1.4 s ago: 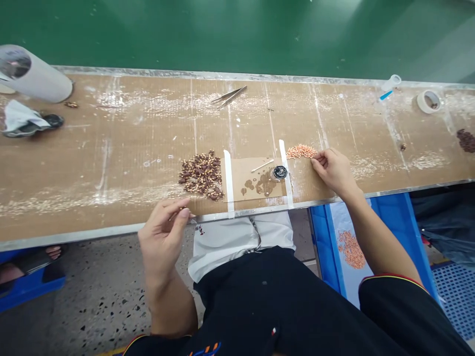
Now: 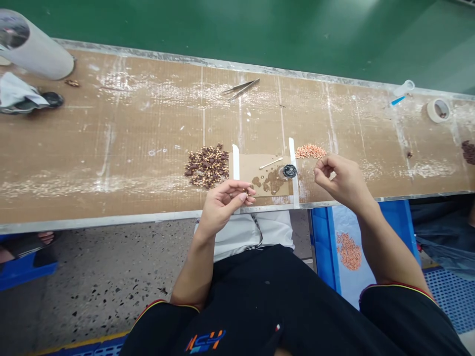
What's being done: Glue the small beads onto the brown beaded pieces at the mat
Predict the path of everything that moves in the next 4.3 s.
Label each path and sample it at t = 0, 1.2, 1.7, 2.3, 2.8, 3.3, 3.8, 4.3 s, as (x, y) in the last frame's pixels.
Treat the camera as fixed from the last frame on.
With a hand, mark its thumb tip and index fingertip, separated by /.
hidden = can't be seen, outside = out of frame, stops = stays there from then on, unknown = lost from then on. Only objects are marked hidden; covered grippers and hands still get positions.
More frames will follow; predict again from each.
brown beaded piece: (248, 193) hidden hidden hidden hidden (257, 190) (251, 189) (252, 194)
left hand: (250, 193)/(252, 187) (250, 196)/(257, 190) (252, 190)/(262, 181) (233, 194)/(241, 196) (236, 193)/(247, 188) (258, 190)/(264, 184) (254, 192)/(256, 182) (254, 193)/(256, 185)
right hand: (314, 172)/(320, 175) (317, 176)/(320, 179) (305, 172)/(310, 176) (311, 175)/(316, 179) (311, 176)/(315, 180) (309, 175)/(314, 179) (298, 170)/(303, 174) (295, 171)/(300, 173)

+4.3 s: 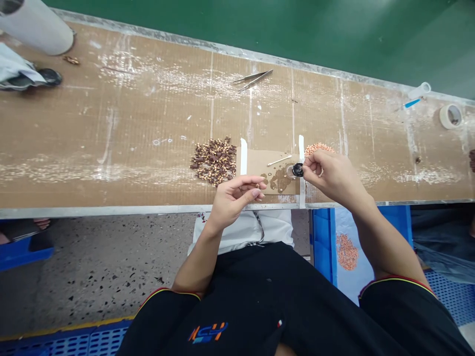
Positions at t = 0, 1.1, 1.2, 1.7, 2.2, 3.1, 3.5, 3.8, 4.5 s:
brown beaded piece: (260, 191) (256, 187) (257, 188) (259, 190) (260, 190) (266, 196) (268, 189) (270, 189) (266, 192)
left hand: (262, 190)/(264, 182) (264, 193)/(266, 182) (265, 193)/(267, 184) (263, 194)/(263, 182) (264, 195)/(265, 185) (267, 198)/(270, 191) (266, 196)/(265, 187) (265, 194)/(267, 189) (264, 195)/(263, 194)
right hand: (303, 169)/(309, 172) (305, 168)/(310, 171) (308, 167)/(312, 171) (271, 191)/(274, 199) (263, 190)/(265, 197) (257, 198)/(268, 201) (265, 192)/(265, 197) (260, 194)/(268, 199) (262, 196)/(267, 200)

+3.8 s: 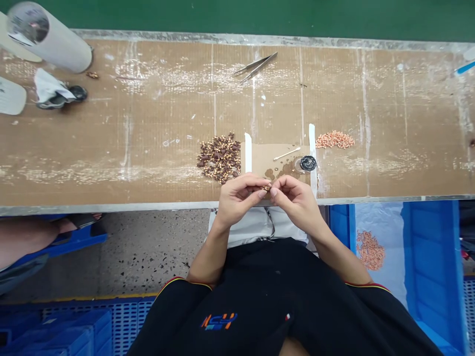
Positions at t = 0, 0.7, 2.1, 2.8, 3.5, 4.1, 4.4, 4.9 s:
brown beaded piece: (267, 188) (265, 190) outside outside stops
brown beaded piece: hidden hidden hidden hidden hidden (240, 180) (269, 175) hidden
left hand: (269, 191)/(271, 186) (268, 192)/(268, 191) (184, 176)/(184, 178) (203, 179)/(210, 177) (213, 179)/(219, 176) (238, 176)/(239, 171) (272, 175)/(274, 164) (263, 180)/(277, 172)
right hand: (263, 190)/(273, 195) (267, 192)/(273, 196) (458, 155)/(467, 153) (345, 150)/(339, 153) (341, 145)/(339, 155) (341, 152)/(340, 160) stops

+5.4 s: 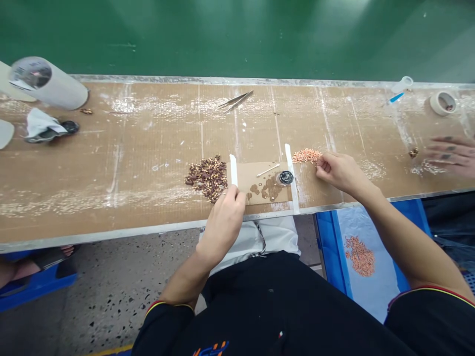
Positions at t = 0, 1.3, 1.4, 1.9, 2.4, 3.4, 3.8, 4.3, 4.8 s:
brown beaded piece: hidden (236, 193) (236, 194) (236, 195) (235, 195) (238, 200) (236, 201) (238, 202) (243, 204)
left hand: (234, 200)/(243, 205) (251, 195)/(254, 185) (252, 195)/(254, 186) (252, 195)/(255, 187) (252, 196)/(255, 187) (251, 199)/(254, 193) (253, 200)/(254, 195) (254, 203)/(254, 195) (258, 205)/(258, 199)
right hand: (319, 170)/(323, 171) (294, 177)/(298, 179) (294, 178)/(297, 179) (293, 177)/(297, 179) (292, 178)/(297, 179) (255, 198)/(258, 204) (252, 198)/(255, 205) (251, 201)/(256, 206) (248, 205)/(259, 207)

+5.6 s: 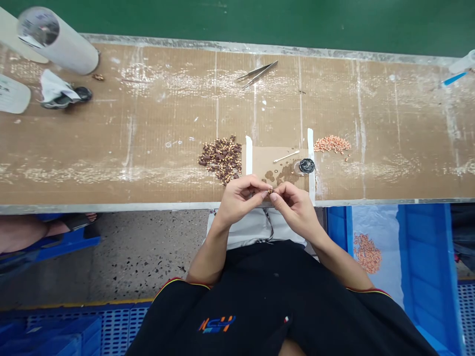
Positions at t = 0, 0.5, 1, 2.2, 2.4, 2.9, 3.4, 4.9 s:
brown beaded piece: (270, 192) (269, 194) (275, 196) (458, 145) (461, 145) (465, 144) stops
left hand: (272, 193)/(271, 192) (274, 197)/(266, 197) (275, 198)/(269, 197) (217, 181)/(222, 179) (219, 181)/(224, 179) (218, 176)/(224, 177) (214, 186)/(221, 182) (207, 184)/(218, 186)
right hand: (266, 194)/(275, 202) (266, 197)/(272, 204) (269, 197)/(275, 206) (456, 153)/(447, 150) (457, 156)/(453, 151) (347, 165)/(343, 165) (342, 165)/(332, 168) (335, 169)/(341, 175)

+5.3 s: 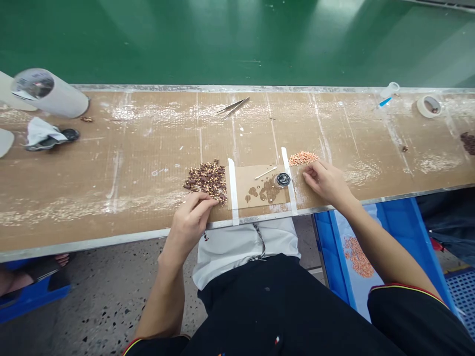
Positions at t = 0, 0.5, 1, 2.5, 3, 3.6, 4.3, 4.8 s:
brown beaded piece: hidden hidden hidden (199, 204) (245, 194) (247, 199) stops
left hand: (207, 203)/(219, 206) (184, 219)/(205, 217) (199, 210)/(210, 207) (199, 206)/(199, 200) (247, 196)/(247, 190) (248, 201)/(250, 195) stops
right hand: (304, 174)/(306, 177) (297, 166)/(298, 171) (303, 173)/(304, 179) (306, 178)/(311, 181) (307, 176)/(313, 179) (291, 178)/(296, 180) stops

